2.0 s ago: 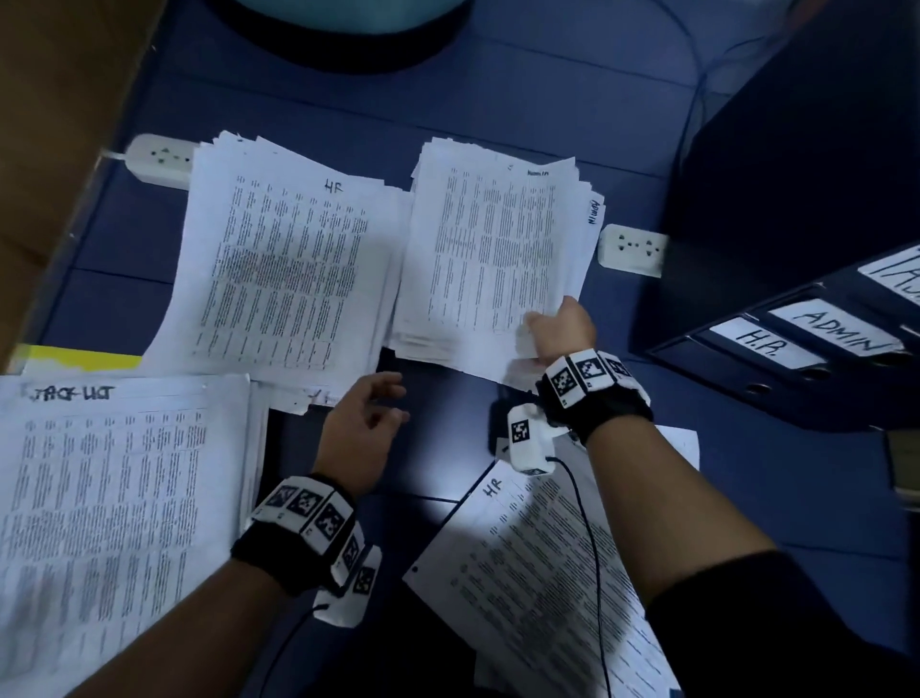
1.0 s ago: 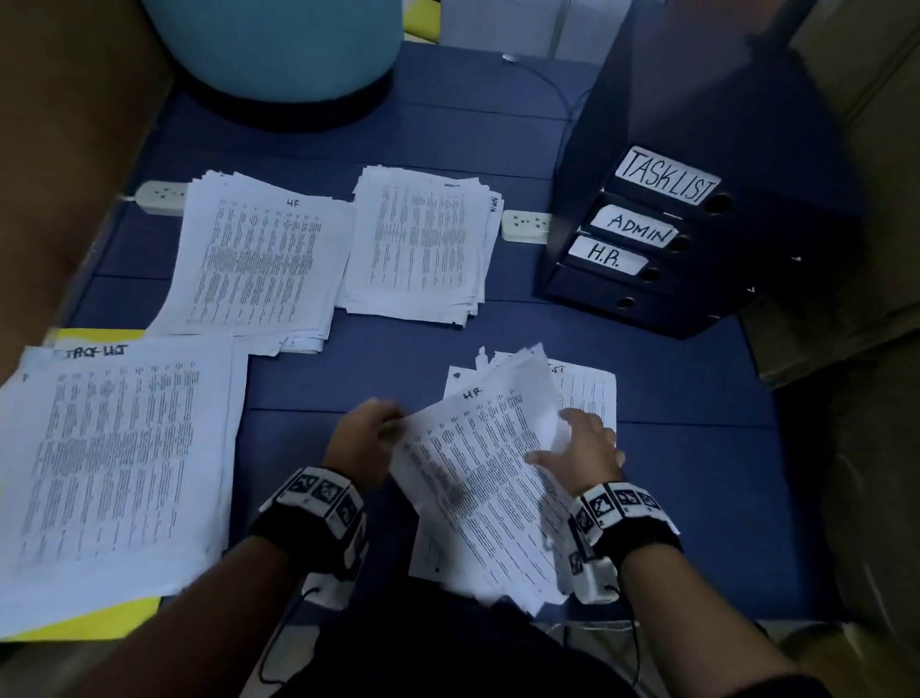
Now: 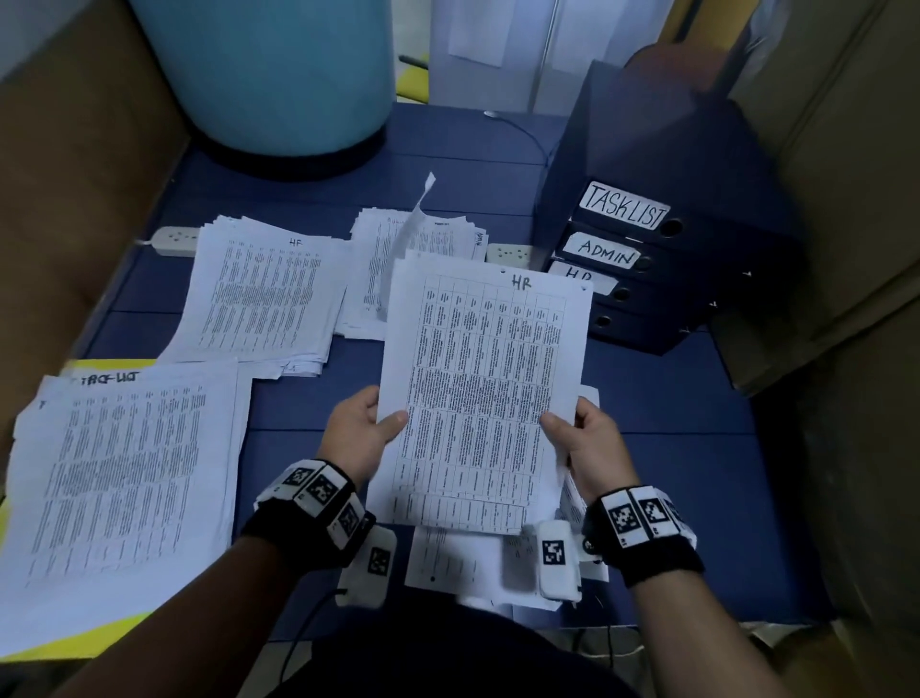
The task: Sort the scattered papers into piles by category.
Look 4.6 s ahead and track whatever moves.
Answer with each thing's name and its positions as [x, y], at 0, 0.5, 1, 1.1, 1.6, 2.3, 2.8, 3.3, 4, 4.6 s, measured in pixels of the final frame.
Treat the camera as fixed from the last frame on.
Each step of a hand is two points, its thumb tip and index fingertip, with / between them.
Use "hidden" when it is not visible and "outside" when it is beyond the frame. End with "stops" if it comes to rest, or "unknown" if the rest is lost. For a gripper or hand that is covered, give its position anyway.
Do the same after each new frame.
small bunch of HR sheets: [479, 391] [501, 390] [494, 391] [475, 400] [472, 397] [451, 395] [373, 363] [283, 277] [272, 298] [272, 298]
single HR sheet: hidden hidden hidden hidden hidden hidden [543, 428] [543, 428] [543, 428] [528, 460]
left hand: [402, 415]/[410, 394] [380, 403]/[397, 393] [376, 404]/[391, 390] [382, 405]/[392, 391] [360, 396]/[368, 386] [387, 394]/[388, 375] [317, 405]/[309, 378] [202, 394]/[188, 371] [300, 395]/[304, 374] [452, 464]/[450, 442]
right hand: [543, 417]/[538, 408] [610, 407]/[608, 408] [582, 411]/[578, 413] [550, 409]/[549, 425] [549, 416]/[547, 396] [516, 423]/[506, 401] [450, 390]/[457, 378] [337, 325]/[335, 321] [416, 364]/[428, 364] [560, 487]/[598, 469]

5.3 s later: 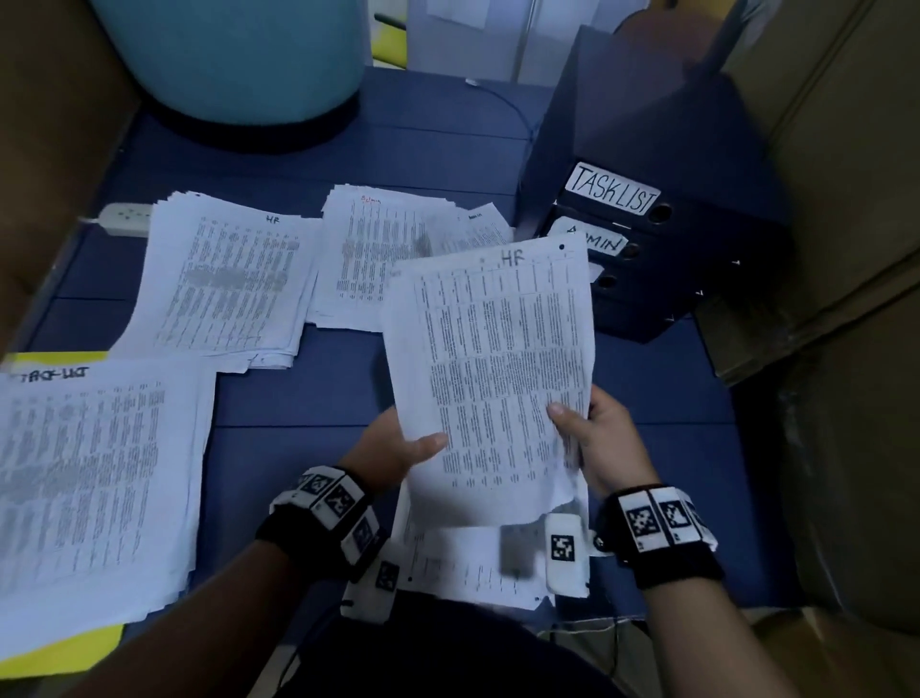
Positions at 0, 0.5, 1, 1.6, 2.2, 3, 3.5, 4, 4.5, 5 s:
single HR sheet: [492, 377] [322, 312] [247, 258] [265, 267] [375, 279] [364, 264] [247, 237] [244, 270] stops
single Admin sheet: [471, 233] [471, 233] [471, 233] [471, 233] [471, 233] [471, 233] [471, 233] [471, 233] [452, 223] [317, 217]
left hand: [453, 434]/[447, 404] [245, 377]/[239, 362] [156, 404]/[156, 388] [198, 413]/[198, 396] [380, 424]/[382, 408] [301, 332]/[290, 323] [206, 313]/[157, 293] [242, 325]/[236, 295] [265, 333]/[260, 320] [294, 259]/[283, 228]
right hand: [552, 407]/[544, 391] [402, 378]/[392, 367] [297, 321]/[297, 308] [275, 325]/[319, 321] [552, 437]/[577, 437] [418, 305]/[417, 301] [326, 272]/[320, 263] [299, 283]/[319, 278] [443, 251]/[444, 259] [308, 229]/[319, 227]

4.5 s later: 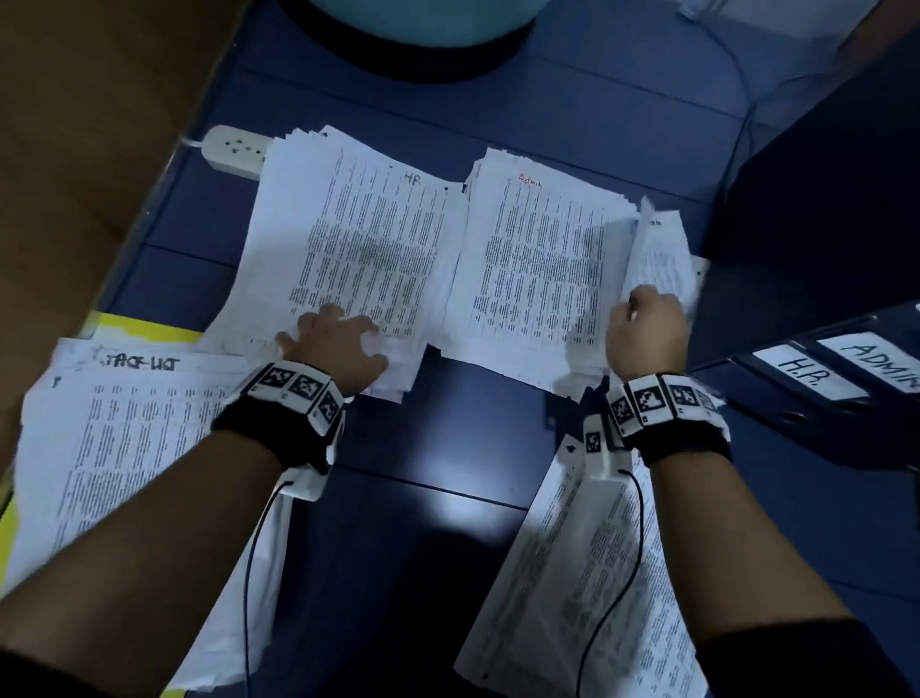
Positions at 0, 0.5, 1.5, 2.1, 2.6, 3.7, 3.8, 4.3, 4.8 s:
single Admin sheet: [658, 266] [502, 252] [547, 272] hidden hidden hidden hidden hidden hidden
Admin paper stack: [539, 273] [539, 273] [546, 269] [641, 401] [575, 564] [551, 651] [551, 638] [533, 594] [531, 564]
left hand: [383, 358]/[376, 331] [454, 298]/[448, 249] [470, 343]/[463, 296] [524, 422]/[482, 334] [451, 584]/[419, 496] [446, 639]/[387, 541] [449, 635]/[406, 553] [420, 547]/[440, 525] [420, 549]/[389, 463]
right hand: [635, 303]/[628, 310] [490, 270]/[501, 266] [579, 290]/[593, 266] [705, 501]/[742, 448] [636, 605]/[683, 543] [636, 682]/[727, 630] [645, 678]/[728, 605] [649, 627]/[673, 517] [598, 641]/[665, 536]

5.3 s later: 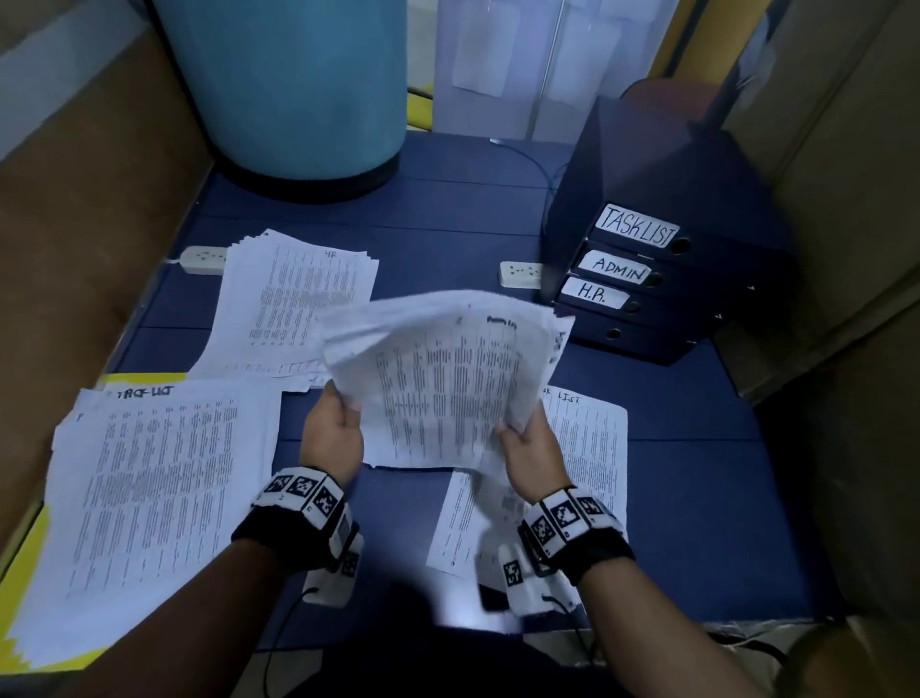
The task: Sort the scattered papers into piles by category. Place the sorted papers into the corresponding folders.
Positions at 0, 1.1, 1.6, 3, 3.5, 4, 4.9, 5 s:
Admin paper stack: [443, 381] [671, 488] [694, 473] stops
small bunch of Task List sheets: [529, 496] [538, 494] [531, 492] [408, 457] [227, 479] [189, 490] hidden hidden
Task List paper stack: [151, 504] [151, 504] [151, 504] [151, 504] [151, 504] [213, 502] [217, 511] [211, 491]
left hand: [352, 399]/[359, 383] [510, 445]/[486, 418] [490, 455]/[472, 426] [324, 401]/[344, 403] [131, 491]/[95, 460] [114, 533]/[70, 503] [114, 568]/[85, 554] [116, 555]/[87, 539]
right hand: [504, 422]/[507, 396] [650, 460]/[648, 453] [568, 484]/[569, 472] [470, 445]/[465, 436] [286, 461]/[297, 447] [227, 466]/[261, 467] [205, 501]/[199, 478] [193, 493]/[186, 461]

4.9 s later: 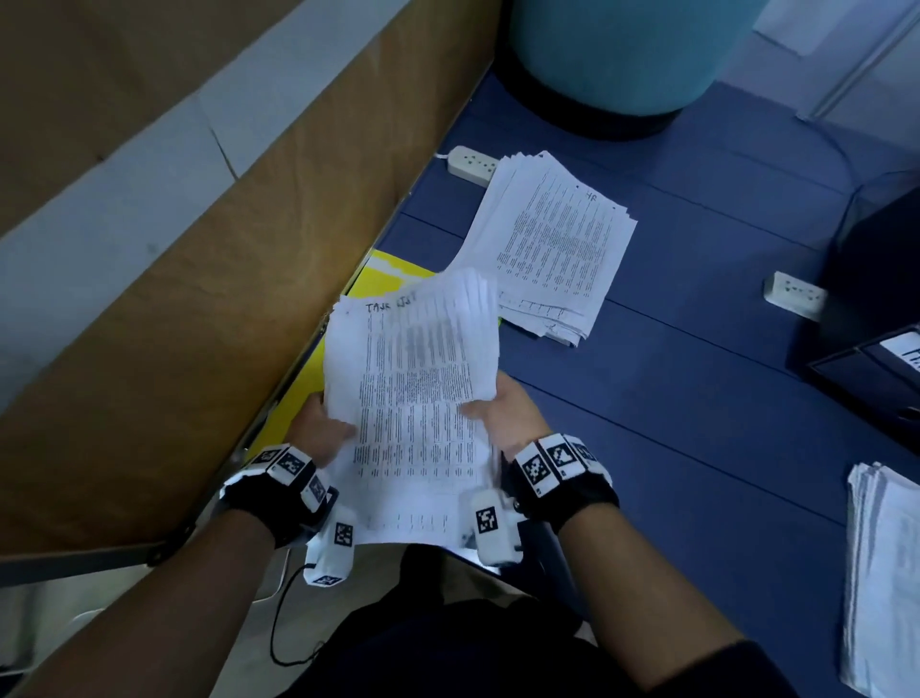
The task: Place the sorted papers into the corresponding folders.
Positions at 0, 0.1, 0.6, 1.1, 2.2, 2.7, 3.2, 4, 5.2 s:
Task List paper stack: [413, 403] [417, 385] [661, 369] [750, 457] [782, 459] [764, 442] [755, 445] [773, 472] [783, 517]
left hand: [366, 428]/[338, 402] [375, 420]/[346, 391] [620, 370]/[625, 323] [768, 450]/[785, 368] [833, 369]/[810, 323] [739, 422]/[744, 372] [705, 435]/[700, 397] [718, 436]/[714, 426] [497, 296]/[491, 273]
right hand: [461, 409]/[457, 384] [469, 402]/[465, 369] [777, 457]/[796, 436] outside outside [912, 499]/outside [857, 521]/[877, 495] [891, 530]/[886, 521] [621, 314]/[628, 329]

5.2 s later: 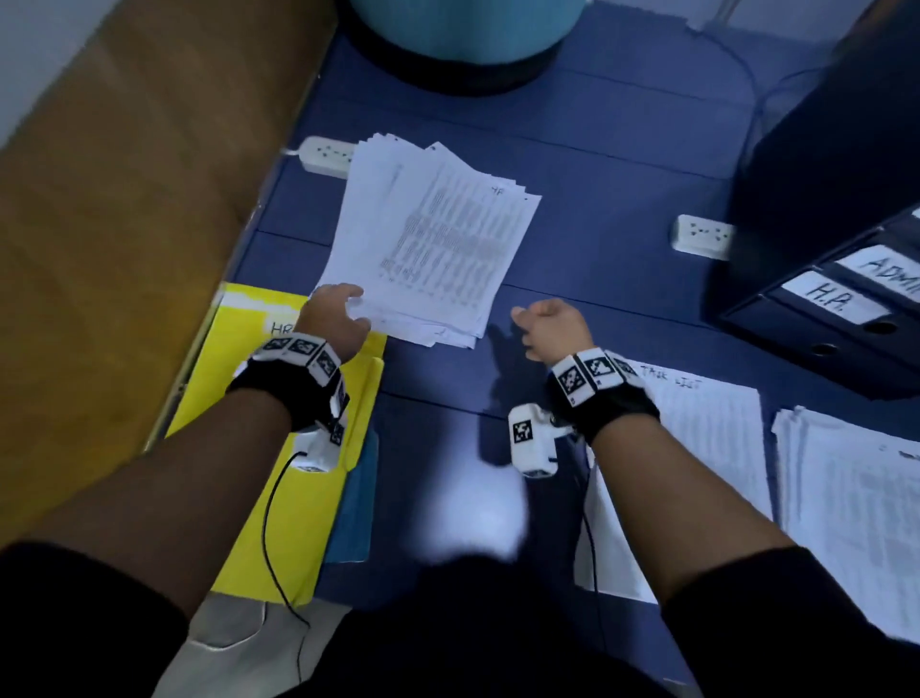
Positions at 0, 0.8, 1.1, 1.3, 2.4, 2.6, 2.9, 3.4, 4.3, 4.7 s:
HR paper stack: [428, 237] [413, 225] [446, 243] [514, 259] [523, 484] [515, 465] [509, 483] [513, 473] [518, 403] [512, 441]
left hand: [364, 317]/[356, 289] [350, 347]/[367, 303] [341, 328]/[334, 282] [351, 316]/[328, 274] [437, 477]/[392, 401] [410, 431]/[397, 399] [422, 469]/[364, 380] [420, 447]/[379, 376] [406, 381]/[358, 319] [413, 430]/[399, 394]
right hand: [503, 310]/[519, 321] [460, 272]/[464, 261] [490, 276]/[490, 262] [558, 310]/[561, 275] [590, 492]/[617, 421] [593, 456]/[605, 416] [590, 475]/[645, 423] [656, 435]/[679, 392] [629, 401]/[644, 368] [583, 451]/[603, 418]

